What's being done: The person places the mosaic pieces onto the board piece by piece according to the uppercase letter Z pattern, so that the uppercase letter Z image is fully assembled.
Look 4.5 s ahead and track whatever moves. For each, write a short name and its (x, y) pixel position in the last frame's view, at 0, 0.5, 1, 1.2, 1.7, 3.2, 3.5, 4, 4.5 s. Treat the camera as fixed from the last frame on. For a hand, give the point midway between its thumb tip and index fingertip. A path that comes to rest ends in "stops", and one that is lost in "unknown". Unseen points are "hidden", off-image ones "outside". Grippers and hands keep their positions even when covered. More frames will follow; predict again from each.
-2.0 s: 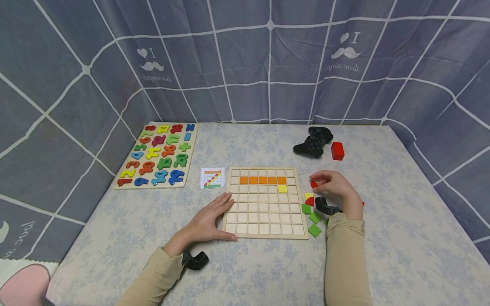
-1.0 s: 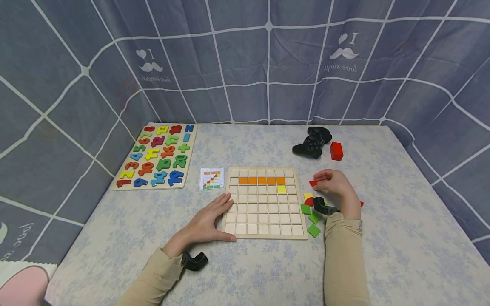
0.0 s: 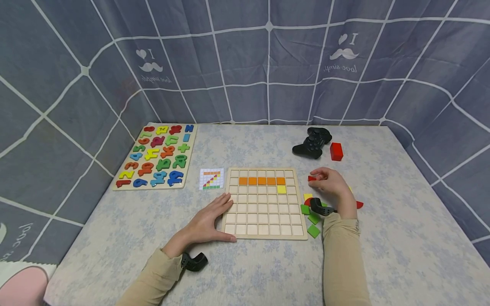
red quarter-circle tile: (312, 178) (297, 170) (274, 186) (273, 190) stops
yellow square tile: hidden (347, 190) (347, 190) (347, 190) (347, 190) (347, 190) (348, 190) (351, 189) (317, 183)
right hand: (308, 179) (293, 171) (272, 183) (270, 185) (269, 188) (345, 182) (345, 187) (345, 190) (317, 182)

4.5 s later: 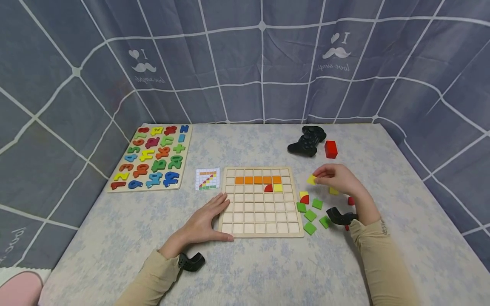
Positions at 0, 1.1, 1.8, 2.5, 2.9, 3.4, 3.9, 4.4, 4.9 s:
yellow square tile: (312, 180) (268, 197) stops
red quarter-circle tile: (305, 200) (305, 200) (305, 200) (305, 200) (306, 200) (305, 201) (304, 200) (293, 194) (259, 197)
right hand: (312, 180) (268, 193) (301, 186) (304, 194) (304, 197) (304, 199) (305, 200) (293, 194) (259, 194)

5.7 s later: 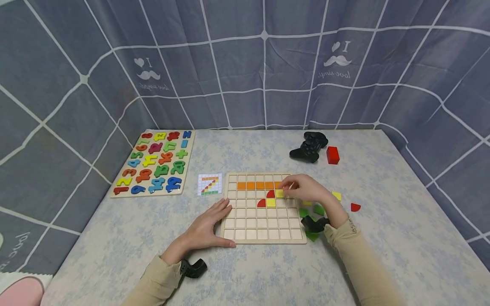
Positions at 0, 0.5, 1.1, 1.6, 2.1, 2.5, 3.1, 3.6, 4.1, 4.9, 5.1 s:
yellow square tile: (337, 196) (337, 196) (337, 196) (337, 195) (336, 194) (333, 194) (281, 201) (262, 213) stops
right hand: (279, 192) (315, 183) (330, 187) (331, 193) (332, 195) (330, 194) (281, 198) (258, 210) (270, 207) (304, 190) (303, 193)

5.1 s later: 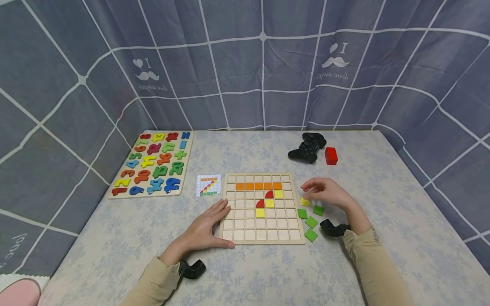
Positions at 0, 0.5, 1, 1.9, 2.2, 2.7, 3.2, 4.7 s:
yellow square tile: (305, 201) (305, 201) (305, 200) (265, 210) (251, 221) stops
right hand: (301, 193) (302, 198) (302, 199) (264, 209) (248, 219) (254, 216) (304, 198) (347, 204)

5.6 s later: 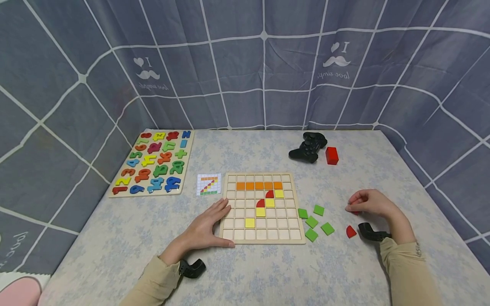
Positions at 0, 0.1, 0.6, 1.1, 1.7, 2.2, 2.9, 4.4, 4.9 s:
red quarter-circle tile: (350, 207) (346, 207) (299, 208) (253, 211) stops
red quarter-circle tile: (351, 231) (351, 231) (351, 231) (351, 231) (351, 231) (351, 231) (351, 231) (346, 227) (330, 230)
right hand: (346, 208) (342, 206) (296, 205) (251, 208) (253, 210) (305, 206) (334, 217) (343, 229) (330, 230)

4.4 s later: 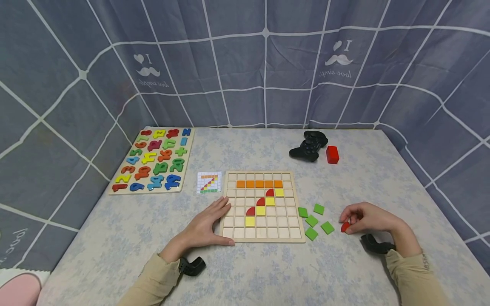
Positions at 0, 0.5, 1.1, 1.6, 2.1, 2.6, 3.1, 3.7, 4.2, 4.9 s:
red quarter-circle tile: (346, 227) (330, 229) (256, 216) (239, 222) stops
green square tile: (302, 212) (302, 212) (302, 212) (302, 212) (302, 212) (302, 212) (302, 212) (302, 212) (303, 211) (277, 217)
right hand: (343, 228) (330, 230) (256, 216) (238, 219) (254, 210) (283, 203) (297, 205) (302, 211) (303, 213) (275, 216)

